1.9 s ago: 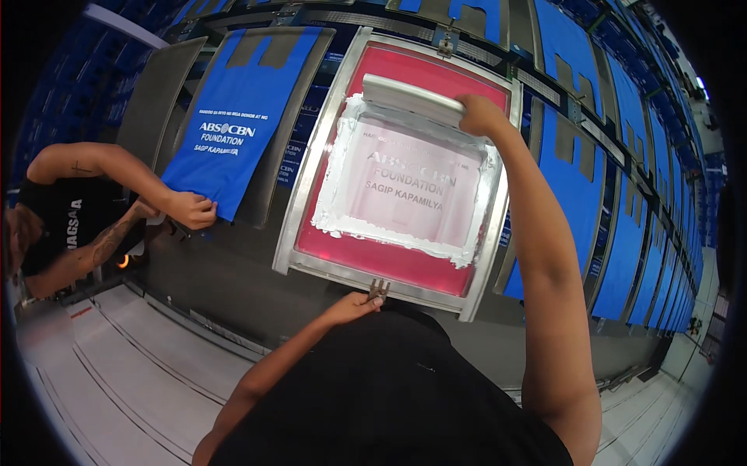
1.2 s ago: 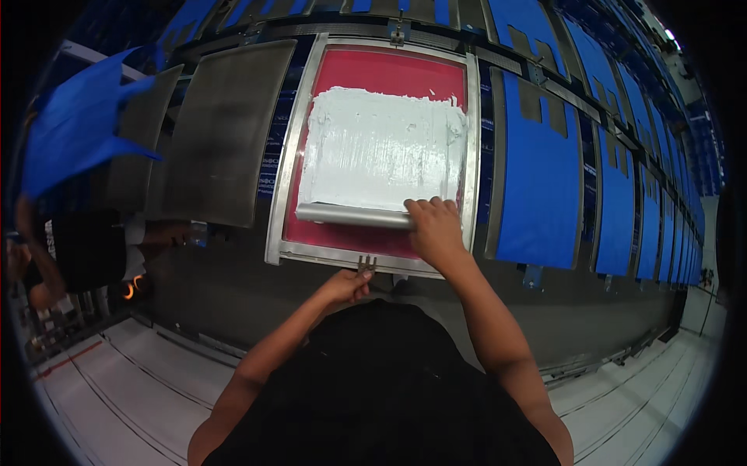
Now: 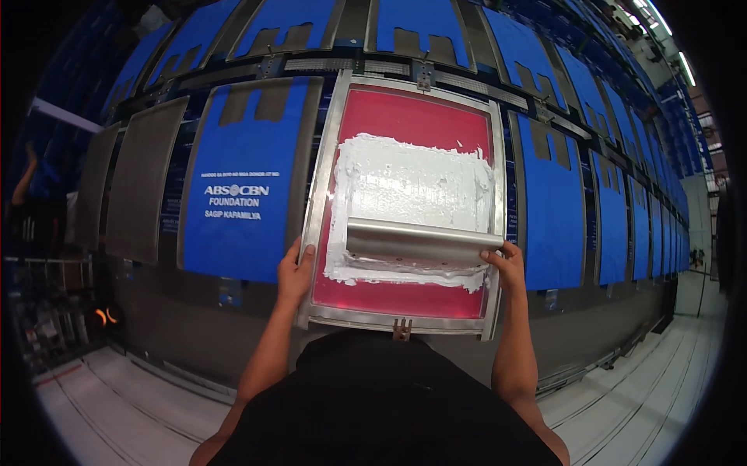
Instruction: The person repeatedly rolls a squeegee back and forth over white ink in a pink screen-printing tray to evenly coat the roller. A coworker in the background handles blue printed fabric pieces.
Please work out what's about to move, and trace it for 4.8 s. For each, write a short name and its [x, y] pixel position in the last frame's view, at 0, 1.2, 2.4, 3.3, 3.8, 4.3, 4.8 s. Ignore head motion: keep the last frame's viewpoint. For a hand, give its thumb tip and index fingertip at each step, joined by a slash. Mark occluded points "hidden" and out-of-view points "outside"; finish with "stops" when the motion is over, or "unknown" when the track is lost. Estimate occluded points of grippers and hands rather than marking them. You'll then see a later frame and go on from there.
metal-handled squeegee: [423, 240] [427, 229] [429, 271] [430, 280] [425, 193] [424, 237] [427, 270]
left hand: [308, 246]/[302, 236] [323, 237]/[316, 230] [376, 273]/[374, 255] [380, 290]/[384, 275] [379, 194]/[381, 187] [375, 242]/[381, 231] [375, 260]/[383, 252]
right hand: [482, 255]/[482, 241] [489, 238]/[488, 226] [488, 280]/[483, 259] [479, 286]/[470, 272] [473, 206]/[465, 193] [472, 247]/[464, 236] [476, 271]/[465, 260]

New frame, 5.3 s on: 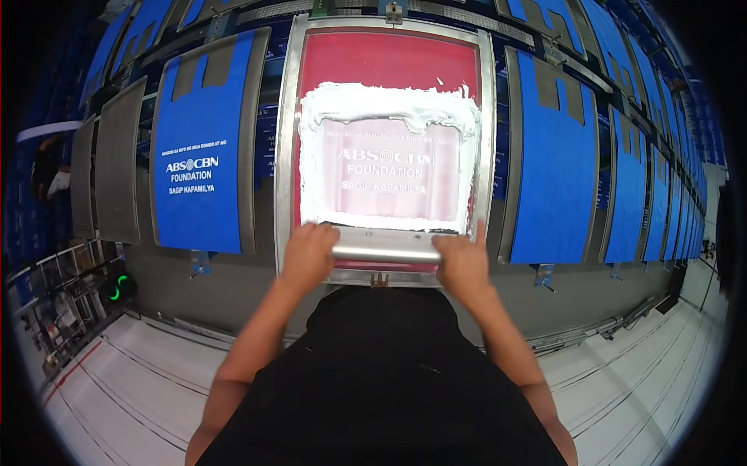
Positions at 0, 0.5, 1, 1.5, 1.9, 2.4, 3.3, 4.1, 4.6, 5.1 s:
metal-handled squeegee: [386, 245] [388, 95] [373, 81] [369, 217] [382, 232] [379, 228] [385, 200] [392, 111] [391, 128] [393, 159]
left hand: [327, 242]/[333, 231] [334, 106]/[322, 87] [381, 292]/[382, 302] [389, 294]/[386, 309] [379, 285]/[375, 297] [381, 296]/[372, 300] [318, 204]/[323, 186] [337, 125]/[331, 113] [330, 139]/[330, 128] [329, 168]/[333, 156]
right hand: [453, 250]/[439, 233] [465, 109]/[448, 91] [438, 90]/[419, 73] [435, 227]/[419, 208] [452, 245]/[449, 224] [458, 243]/[451, 227] [456, 208]/[445, 194] [462, 135]/[449, 116] [456, 150]/[445, 132] [459, 181]/[447, 162]

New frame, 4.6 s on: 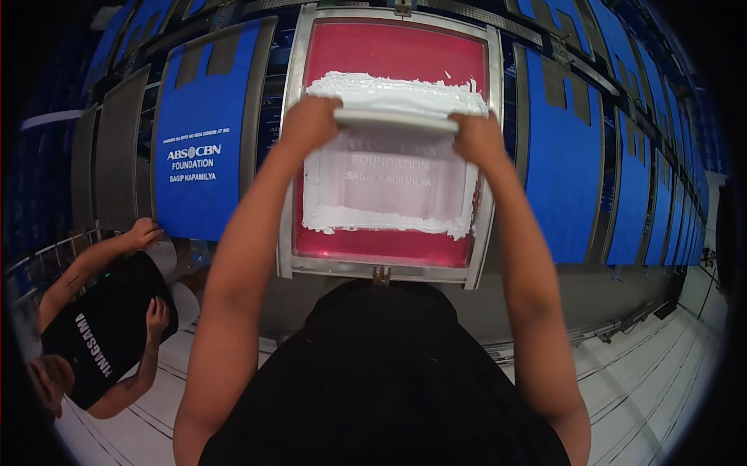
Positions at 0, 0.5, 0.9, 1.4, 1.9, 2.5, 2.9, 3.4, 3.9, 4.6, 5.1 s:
metal-handled squeegee: [396, 121] [397, 152] [386, 62] [379, 70] [377, 245] [382, 185] [492, 203] [553, 205] [547, 201] [542, 232] [566, 168]
pink printing screen with aluminum frame: [391, 142] [391, 142] [391, 142] [389, 145] [389, 143] [385, 149] [478, 157] [537, 178] [532, 185] [534, 172] [534, 172]
left hand: [335, 131]/[335, 120] [333, 160]/[337, 148] [330, 152]/[315, 139] [385, 288]/[383, 299] [387, 278]/[381, 294] [264, 198]/[257, 193] [363, 210]/[346, 196] [482, 218]/[466, 205] [473, 204]/[457, 193] [524, 234]/[513, 214] [534, 171]/[539, 160]
right hand: [460, 145]/[449, 126] [463, 175]/[451, 156] [477, 85]/[457, 69] [439, 89]/[421, 69] [429, 258]/[421, 241] [443, 190]/[448, 179] [550, 216]/[549, 203] [593, 218]/[592, 206] [588, 214]/[585, 202] [588, 241]/[589, 226] [592, 188]/[589, 174]

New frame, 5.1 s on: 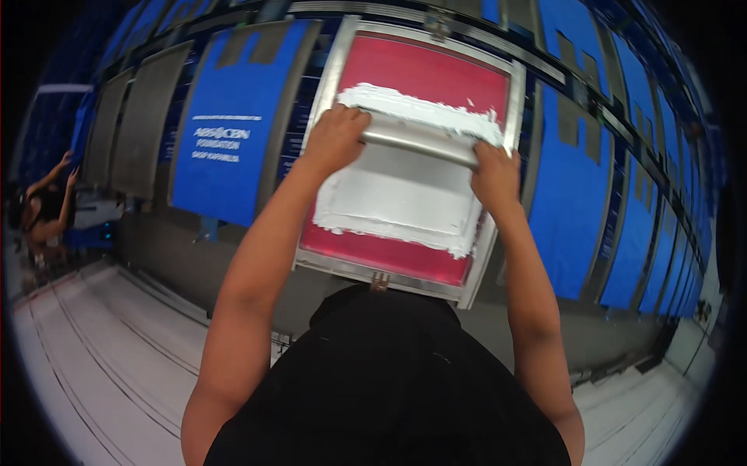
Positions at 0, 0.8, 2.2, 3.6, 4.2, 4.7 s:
metal-handled squeegee: [419, 141] [394, 248] [425, 135] [411, 88] [384, 240] [403, 199]
left hand: [356, 143]/[365, 129] [339, 241]/[347, 230] [370, 134]/[370, 126] [384, 296]/[380, 309] [385, 288]/[375, 302] [289, 191]/[280, 184]
right hand: [481, 174]/[475, 155] [453, 256]/[448, 238] [481, 170]/[473, 153] [463, 108]/[450, 88] [441, 261]/[438, 237] [465, 219]/[468, 207]

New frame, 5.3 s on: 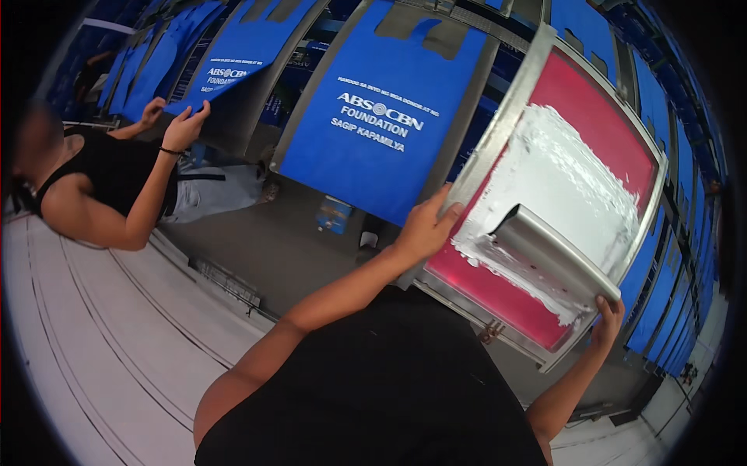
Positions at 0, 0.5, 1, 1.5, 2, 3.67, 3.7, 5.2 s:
metal-handled squeegee: [553, 256] [553, 250] [443, 188] [431, 175] [432, 179] [408, 235] [409, 236] [411, 227]
pink printing screen with aluminum frame: [546, 204] [560, 217] [453, 156] [433, 151] [429, 167] [440, 146] stops
left hand: [454, 203]/[445, 182] [469, 214]/[457, 198] [303, 160]/[309, 156] [306, 147]/[308, 144] [317, 144]/[319, 142] [350, 223]/[357, 214] [349, 223]/[357, 213] [359, 198]/[366, 196]
right hand: [597, 297]/[602, 283] [595, 282]/[598, 270] [508, 219]/[511, 206] [501, 206]/[506, 195] [496, 214]/[502, 203] [466, 266]/[462, 249] [465, 266]/[461, 249] [467, 253]/[460, 231]

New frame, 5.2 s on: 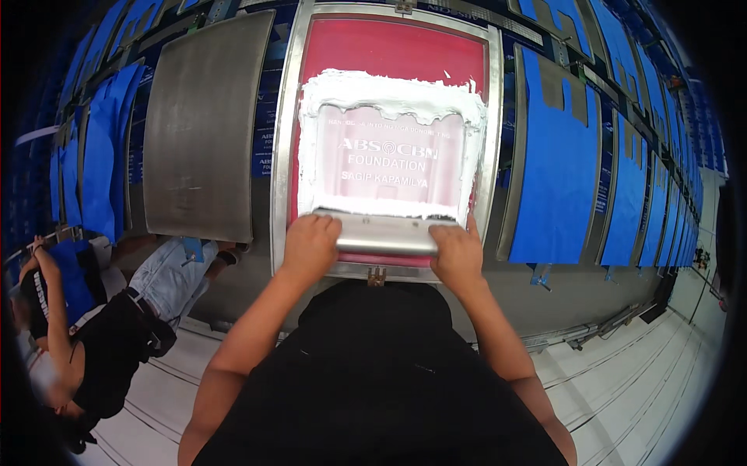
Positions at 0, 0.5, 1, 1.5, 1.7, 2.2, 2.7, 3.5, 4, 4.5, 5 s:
metal-handled squeegee: [386, 234] [381, 64] [378, 62] [375, 236] [372, 217] [388, 175] [559, 209] [556, 199] [555, 200] [562, 248] [561, 183]
pink printing screen with aluminum frame: [389, 142] [389, 142] [385, 143] [383, 143] [380, 147] [390, 155] [557, 187] [560, 199] [560, 199] [570, 187] [570, 187]
left hand: [328, 225]/[334, 221] [329, 136]/[314, 112] [379, 292]/[376, 301] [380, 284]/[375, 300] [371, 281]/[362, 294] [258, 195]/[255, 185] [466, 213]/[451, 197] [484, 205]/[466, 192] [480, 204]/[463, 192] [538, 244]/[542, 229] [528, 190]/[539, 174]
right hand: [447, 238]/[434, 220] [469, 89]/[449, 70] [442, 81]/[424, 61] [428, 252]/[415, 235] [443, 232]/[439, 210] [460, 187]/[459, 176] [599, 228]/[597, 216] [594, 217]/[592, 204] [594, 217]/[592, 204] [585, 257]/[585, 245] [588, 198]/[585, 186]

